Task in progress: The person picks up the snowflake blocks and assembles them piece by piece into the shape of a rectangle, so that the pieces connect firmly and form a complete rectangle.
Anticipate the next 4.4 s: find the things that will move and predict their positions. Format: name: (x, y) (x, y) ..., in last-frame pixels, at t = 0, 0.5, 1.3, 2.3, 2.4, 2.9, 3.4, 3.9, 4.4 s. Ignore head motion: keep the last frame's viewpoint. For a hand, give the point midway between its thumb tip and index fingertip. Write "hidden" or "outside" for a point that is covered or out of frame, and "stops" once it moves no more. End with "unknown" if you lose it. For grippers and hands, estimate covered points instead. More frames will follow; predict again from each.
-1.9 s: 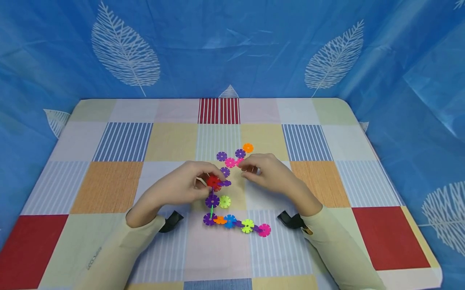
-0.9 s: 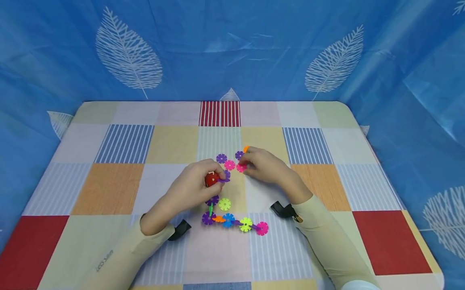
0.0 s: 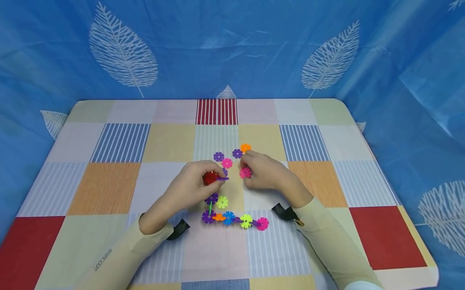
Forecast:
pink snowflake block: (246, 173) (242, 175) (239, 177) (235, 179) (234, 179) (233, 180) stops
purple snowflake block: (238, 153) (238, 153) (238, 153) (238, 153) (238, 153) (237, 154) (242, 161) (248, 164) (250, 173)
right hand: (246, 174) (242, 179) (239, 180) (240, 173) (244, 168) (240, 153) (242, 163) (247, 166) (250, 174)

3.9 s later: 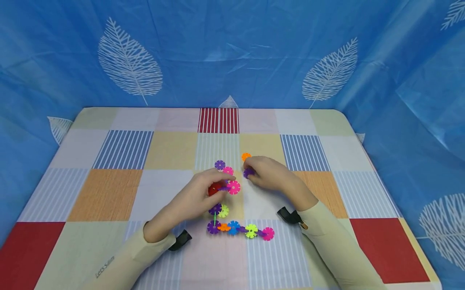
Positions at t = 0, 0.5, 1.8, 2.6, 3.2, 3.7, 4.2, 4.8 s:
multicolored snowflake block assembly: (214, 226) (208, 222) (211, 232) (210, 230) (213, 229) (211, 230) (215, 233) (208, 235)
pink snowflake block: (233, 187) (232, 190) (232, 191) (232, 194) (232, 195) (230, 193) (227, 196) (222, 194)
purple snowflake block: (248, 172) (251, 181) (246, 190) (244, 194) (245, 197) (242, 195) (239, 196) (234, 194)
left hand: (232, 188) (234, 192) (237, 194) (239, 197) (240, 199) (240, 198) (239, 200) (234, 199)
right hand: (248, 174) (250, 183) (247, 193) (243, 197) (243, 198) (242, 195) (243, 194) (247, 156)

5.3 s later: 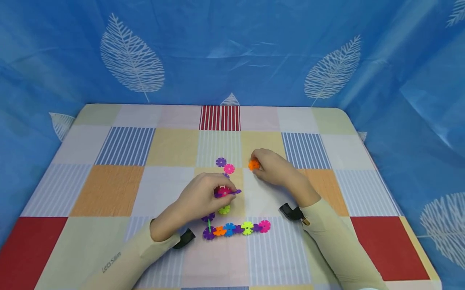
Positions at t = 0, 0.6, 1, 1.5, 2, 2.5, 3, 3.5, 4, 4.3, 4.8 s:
multicolored snowflake block assembly: (209, 232) (210, 233) (210, 232) (209, 232) (209, 233) (208, 232) (211, 233) (201, 232) stops
orange snowflake block: (254, 164) (257, 184) (250, 188) (248, 190) (247, 192) (247, 193) (246, 193) (240, 191) stops
right hand: (255, 166) (256, 185) (250, 190) (250, 194) (249, 194) (247, 196) (245, 194) (245, 190) (236, 168) (231, 170) (235, 171)

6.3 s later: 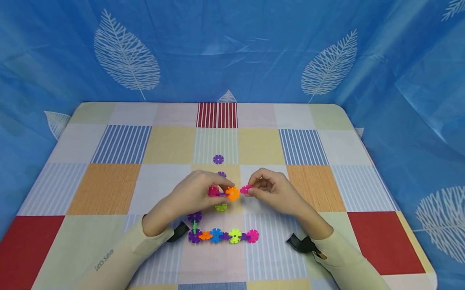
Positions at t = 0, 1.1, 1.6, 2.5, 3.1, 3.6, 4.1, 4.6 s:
multicolored snowflake block assembly: (195, 234) (197, 234) (195, 232) (181, 219) (177, 215) (191, 220) (192, 227) (193, 227)
pink snowflake block: (213, 192) (215, 192) (213, 191) (198, 179) (193, 175) (199, 180) hidden hidden
purple snowflake block: (222, 194) (224, 194) (222, 194) (205, 180) (201, 176) (205, 178) hidden hidden
orange snowflake block: (232, 193) (233, 192) (232, 194) (215, 179) (211, 174) (212, 174) (219, 183) (221, 185)
pink snowflake block: (246, 189) (245, 190) (242, 190) (225, 178) (220, 172) (220, 169) (229, 183) (232, 185)
purple snowflake block: (222, 175) (222, 175) (222, 175) (222, 175) (222, 177) (237, 176) (242, 183) (244, 182)
left hand: (232, 196) (233, 196) (233, 197) (217, 183) (211, 177) (218, 178) (229, 187) (233, 190)
right hand: (251, 190) (248, 195) (246, 195) (234, 173) (224, 179) (238, 179) (243, 185) (248, 186)

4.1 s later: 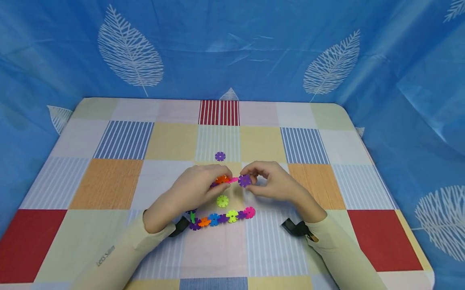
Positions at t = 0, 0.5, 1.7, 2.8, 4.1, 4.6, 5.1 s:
multicolored snowflake block assembly: (195, 223) (196, 223) (196, 226) (199, 228) (235, 244) (243, 250) (255, 251)
pink snowflake block: hidden hidden hidden hidden (213, 211) (218, 221) (223, 226)
purple snowflake block: hidden hidden hidden hidden (218, 202) (222, 212) (226, 217)
orange snowflake block: (222, 180) (224, 182) (225, 186) (206, 174) (223, 193) (227, 202) (229, 206)
pink snowflake block: (233, 180) (236, 182) (237, 187) (215, 170) (228, 182) (232, 193) (233, 197)
purple snowflake block: (245, 180) (248, 179) (247, 185) (222, 164) (231, 173) (237, 183) (237, 186)
red snowflake block: (214, 185) (214, 185) (214, 185) (214, 185) (250, 178) (253, 184) (253, 187)
left hand: (232, 184) (236, 187) (239, 192) (218, 169) (231, 176) (237, 185) (237, 191)
right hand: (246, 182) (250, 183) (248, 189) (228, 181) (251, 181) (254, 188) (254, 191)

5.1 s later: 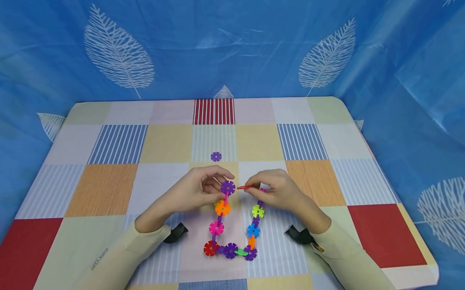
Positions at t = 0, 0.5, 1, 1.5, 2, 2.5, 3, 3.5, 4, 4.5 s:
multicolored snowflake block assembly: (248, 253) (254, 252) (254, 252) (256, 254) (259, 252) (254, 252) (244, 253) (244, 253) (249, 251) (259, 248)
pink snowflake block: (217, 228) (221, 230) (220, 229) (222, 228) (224, 231) (215, 234) (204, 235) (205, 235) (210, 232) (219, 235)
purple snowflake block: (219, 219) (223, 220) (222, 221) (224, 219) (226, 221) (215, 225) (205, 225) (206, 225) (211, 222) (219, 225)
orange snowflake block: (222, 208) (225, 209) (225, 209) (225, 209) (227, 210) (215, 213) (204, 214) (206, 214) (212, 211) (218, 213)
pink snowflake block: (226, 198) (228, 198) (228, 199) (228, 198) (228, 199) (216, 202) (206, 203) (208, 202) (213, 199) (218, 203)
purple snowflake block: (228, 188) (228, 188) (228, 188) (229, 189) (228, 189) (215, 192) (205, 193) (207, 192) (213, 189) (217, 193)
red snowflake block: (244, 188) (242, 187) (242, 188) (243, 189) (241, 189) (227, 192) (217, 192) (219, 192) (225, 189) (229, 191)
purple snowflake block: (216, 156) (216, 156) (216, 156) (216, 156) (216, 156) (216, 156) (215, 156) (224, 159) (234, 173) (241, 188)
left hand: (230, 191) (231, 192) (231, 192) (233, 191) (232, 192) (218, 198) (208, 198) (211, 197) (217, 194) (221, 198)
right hand: (247, 192) (245, 191) (244, 192) (242, 193) (239, 192) (245, 166) (217, 157) (226, 161) (235, 174) (246, 192)

